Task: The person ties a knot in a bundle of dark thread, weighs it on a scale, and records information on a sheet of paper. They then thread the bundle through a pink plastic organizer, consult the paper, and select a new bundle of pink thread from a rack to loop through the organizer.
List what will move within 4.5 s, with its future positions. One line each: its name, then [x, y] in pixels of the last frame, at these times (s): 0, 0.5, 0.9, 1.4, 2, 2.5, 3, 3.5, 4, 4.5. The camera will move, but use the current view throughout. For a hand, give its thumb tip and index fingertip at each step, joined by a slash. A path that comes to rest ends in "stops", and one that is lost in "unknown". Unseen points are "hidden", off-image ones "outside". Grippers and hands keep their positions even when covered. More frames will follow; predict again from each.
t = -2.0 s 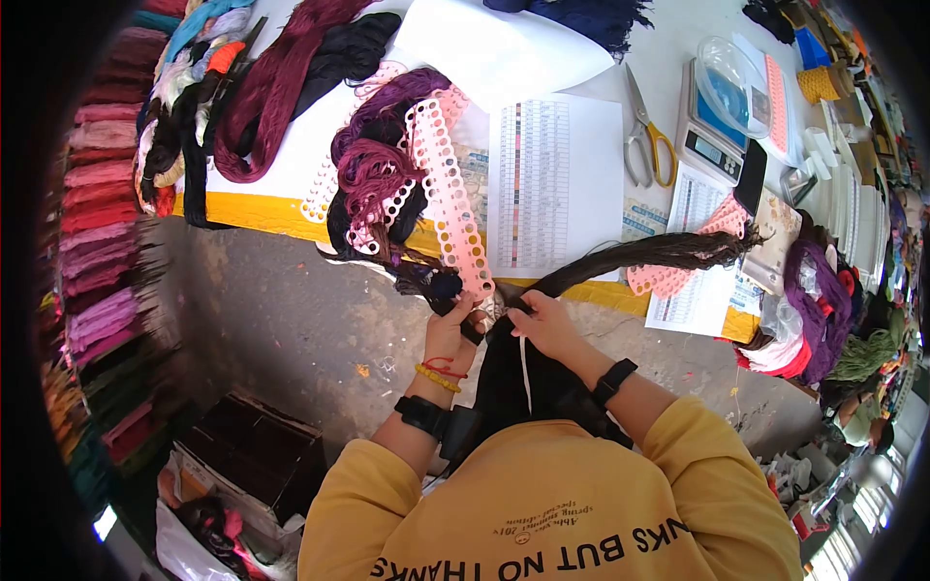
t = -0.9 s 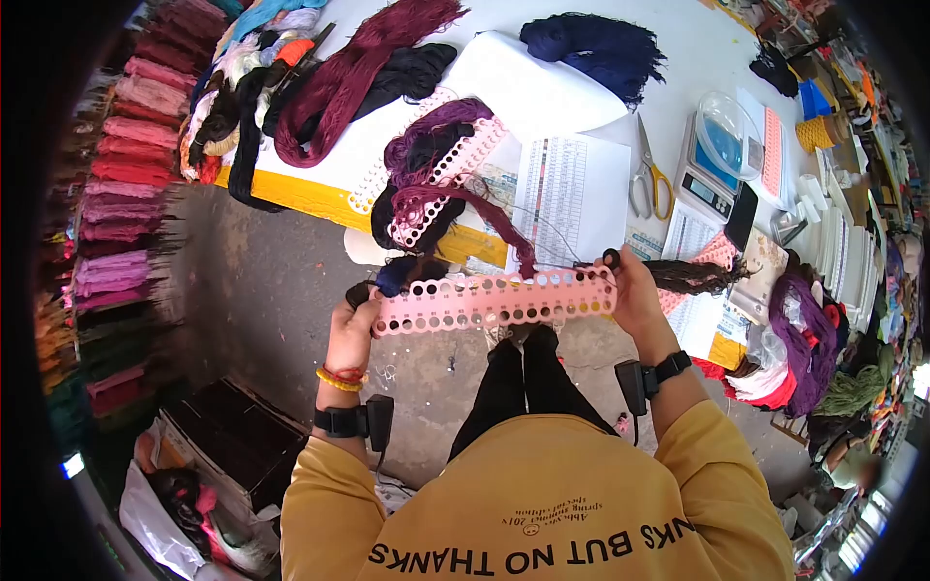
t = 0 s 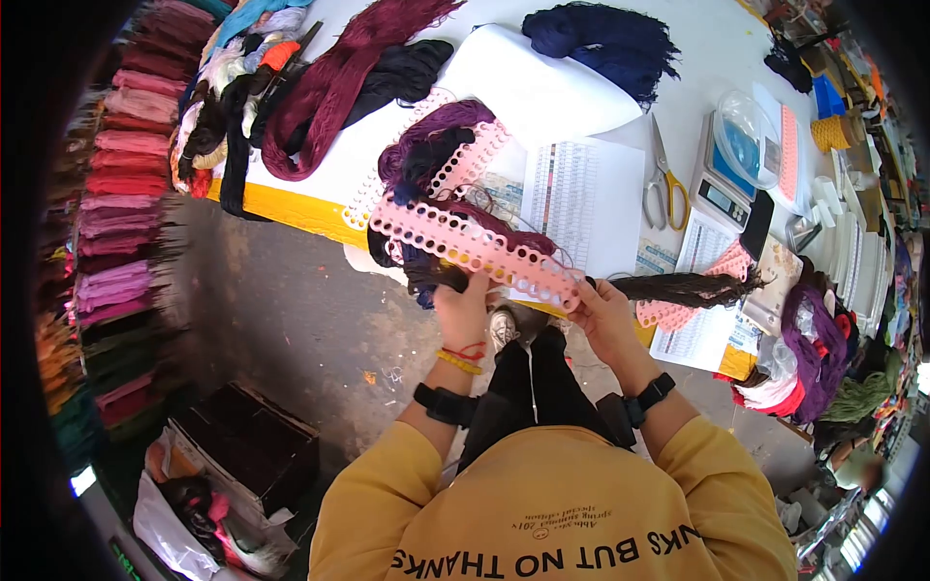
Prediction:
pink plastic thread organizer: [477, 251] [491, 239] [494, 232] [494, 232] [498, 234] [499, 239] [492, 246] [494, 249] [499, 247] [502, 243]
long dark brown thread bundle: [661, 289] [611, 267] [597, 266] [589, 265] [588, 264] [598, 266] [581, 265] [580, 268] [583, 266] [594, 279]
small dark brown thread bundle: [436, 275] [438, 251] [437, 255] [435, 253] [438, 252] [440, 252] [427, 254] [428, 256] [429, 249] [435, 251]
left hand: [482, 270]/[479, 264] [489, 263]/[489, 265] [497, 264]/[499, 255] [497, 260]/[499, 256] [496, 263]/[500, 259] [498, 263]/[495, 258] [453, 270]/[449, 260] [455, 274]/[453, 271] [455, 263]/[474, 257] [502, 270]/[493, 246]
right hand: [587, 280]/[581, 286] [504, 263]/[507, 256] [501, 257]/[507, 250] [502, 258]/[505, 251] [499, 254]/[508, 250] [505, 268]/[510, 250] [505, 273]/[513, 254] [507, 268]/[516, 253] [513, 261]/[523, 250] [511, 290]/[515, 284]

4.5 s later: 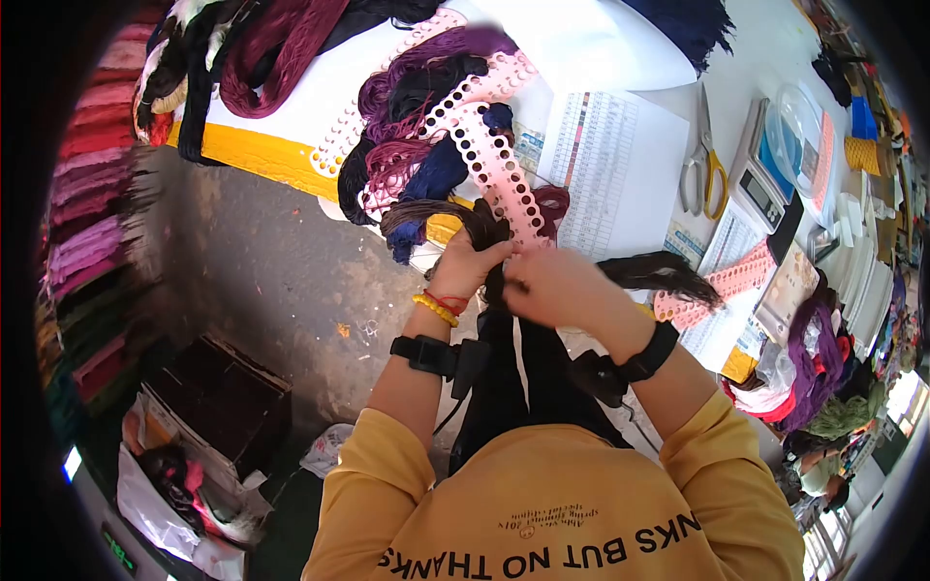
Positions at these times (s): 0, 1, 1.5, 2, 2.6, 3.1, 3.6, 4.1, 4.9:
pink plastic thread organizer: [513, 208] [504, 193] [505, 199] [512, 212] [516, 209] [537, 207] [517, 212] [518, 214] [511, 191]
long dark brown thread bundle: [625, 270] [473, 241] [399, 245] [472, 227] [500, 232] [523, 227] [482, 241] [477, 247] [470, 247]
small dark brown thread bundle: [424, 211] [407, 279] [240, 331] [411, 233] [421, 241] [441, 233] [438, 227] [424, 242] [416, 256]
left hand: [511, 243]/[500, 210] [440, 286]/[447, 268] [264, 317]/[257, 300] [453, 229]/[452, 208] [473, 220]/[487, 236] [503, 206]/[490, 243] [449, 232]/[431, 242] [447, 247]/[445, 238] [422, 260]/[442, 264]
right hand: [520, 271]/[524, 263] [506, 223]/[502, 212] [503, 228]/[494, 205] [596, 182]/[603, 153] [525, 225]/[515, 211] [556, 214]/[556, 205] [531, 236]/[533, 225] [533, 224]/[531, 212] [522, 187]/[532, 187]

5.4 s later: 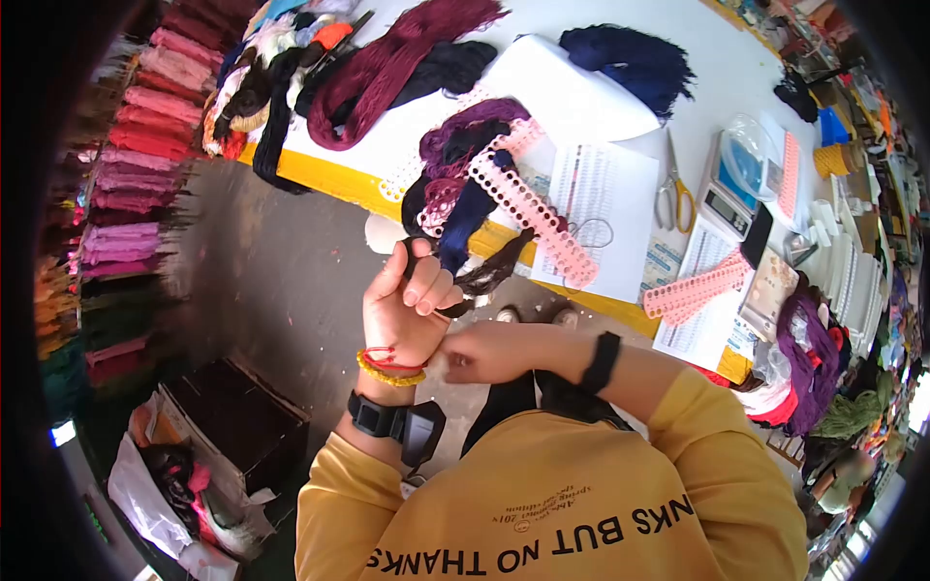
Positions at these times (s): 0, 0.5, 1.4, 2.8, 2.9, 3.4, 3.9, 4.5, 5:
pink plastic thread organizer: [532, 212] [532, 212] [532, 212] [533, 215] [529, 209] [528, 216] [491, 236] [479, 286] [461, 256]
long dark brown thread bundle: [494, 270] [494, 270] [494, 270] [494, 270] [494, 270] [500, 259] [494, 271] [468, 308] [462, 291]
small dark brown thread bundle: [410, 257] [359, 295] [506, 362] [208, 49] [246, 50] hidden hidden hidden hidden
left hand: [392, 245]/[421, 250] [354, 291]/[391, 294] [505, 389]/[520, 391] [212, 50]/[211, 44] [259, 63]/[261, 58] [472, 223]/[476, 229] [506, 225]/[504, 233] [473, 264]/[476, 253] [439, 250]/[445, 242]
right hand: [455, 366]/[457, 360] [396, 312]/[398, 289] [519, 364]/[487, 349] [487, 225]/[497, 219] [521, 231]/[532, 224] [550, 252]/[570, 219] [539, 277]/[556, 231] [547, 262]/[554, 295] [591, 231]/[568, 235]

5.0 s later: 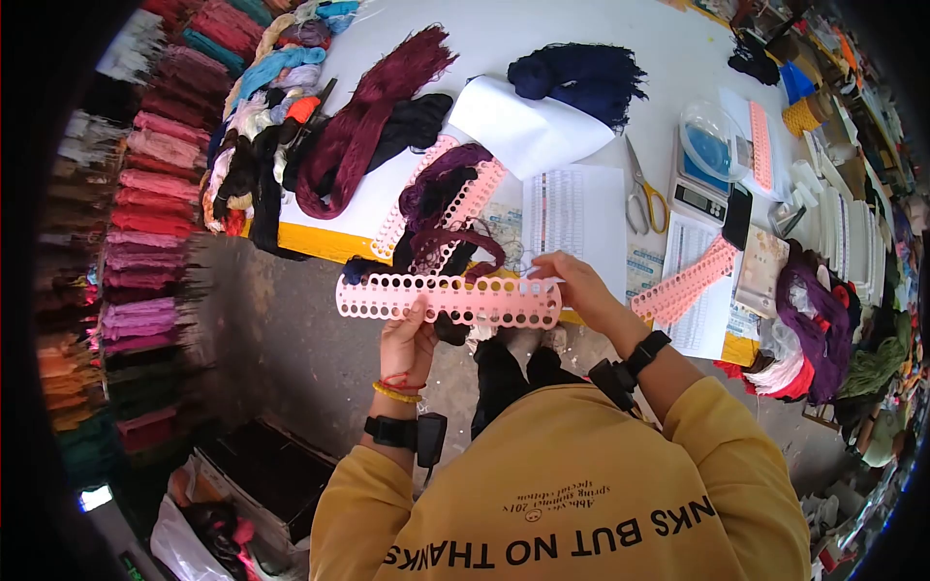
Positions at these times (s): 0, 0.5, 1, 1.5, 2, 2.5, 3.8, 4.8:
pink plastic thread organizer: [449, 299] [477, 303] [495, 321] [369, 283] [368, 284] [405, 293] [398, 311] [402, 314]
long dark brown thread bundle: [450, 331] [485, 336] [455, 299] [434, 296] [413, 274] [433, 279] [430, 300] [435, 302]
left hand: [419, 302]/[423, 294] [430, 351]/[433, 356] [476, 324]/[474, 326] [352, 290]/[360, 294] [348, 281]/[357, 276] [388, 284]/[396, 279] [384, 306]/[392, 303] [390, 307]/[397, 306]
right hand: [550, 260]/[533, 265] [542, 278]/[537, 294] [540, 265]/[535, 287] [608, 258]/[608, 261] [599, 303]/[590, 292] [595, 311]/[586, 295] [527, 306]/[530, 288] [527, 300]/[534, 298]

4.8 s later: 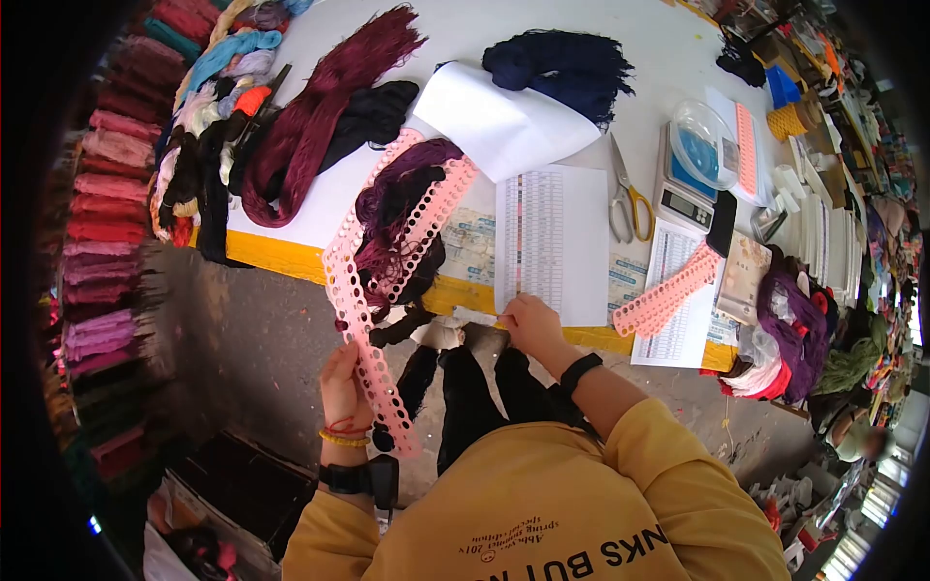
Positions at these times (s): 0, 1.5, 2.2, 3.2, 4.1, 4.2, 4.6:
pink plastic thread organizer: [366, 353] [340, 356] [321, 332] [319, 312] [342, 326] [345, 327] [356, 328]
long dark brown thread bundle: [401, 328] [377, 327] [361, 308] [357, 294] [381, 308] [383, 308] [392, 309]
left hand: [352, 344]/[360, 343] [326, 347]/[335, 344] [305, 327]/[314, 322] [301, 307]/[313, 303] [326, 319]/[337, 317] [329, 319]/[339, 316] [341, 320]/[351, 315]
right hand: [504, 319]/[511, 317] [548, 138]/[548, 132] [490, 75]/[489, 74] [457, 83]/[473, 69] [494, 112]/[502, 94] [496, 116]/[505, 97] [539, 180]/[536, 165]

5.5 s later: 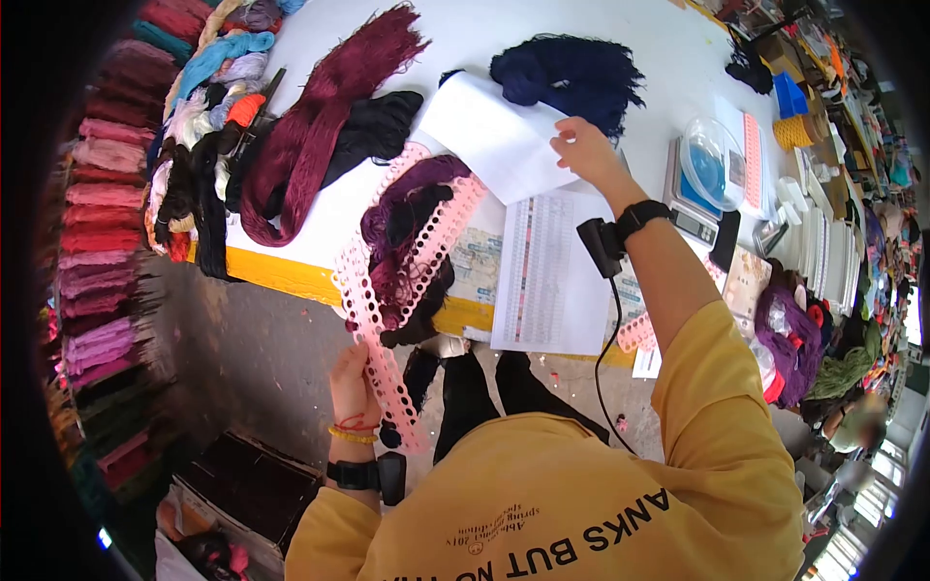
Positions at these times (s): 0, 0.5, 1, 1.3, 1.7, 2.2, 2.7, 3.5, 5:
pink plastic thread organizer: [375, 349] [357, 356] [374, 355] [398, 359] [431, 360] [434, 360] [417, 362] [411, 448] [369, 420]
long dark brown thread bundle: [411, 333] [390, 331] [398, 338] [420, 345] [456, 348] [459, 349] [445, 348] [447, 415] [404, 392]
stapled paper color chart: [552, 267] [543, 266] [548, 272] [546, 288] [556, 276] [554, 278] [559, 277] [570, 309] [544, 296]
left hand: [359, 344]/[370, 345] [345, 348]/[354, 350] [359, 350]/[368, 351] [381, 353]/[390, 358] [415, 355]/[422, 360] [420, 357]/[429, 359] [403, 357]/[412, 358] [387, 450]/[398, 454] [352, 427]/[363, 427]
right hand: [552, 141]/[557, 127] [531, 112]/[556, 103] [564, 154]/[574, 140] [600, 246]/[596, 231] [625, 287]/[627, 279] [588, 297]/[619, 286] [597, 290]/[607, 286] [654, 329]/[642, 315] [548, 372]/[535, 341]

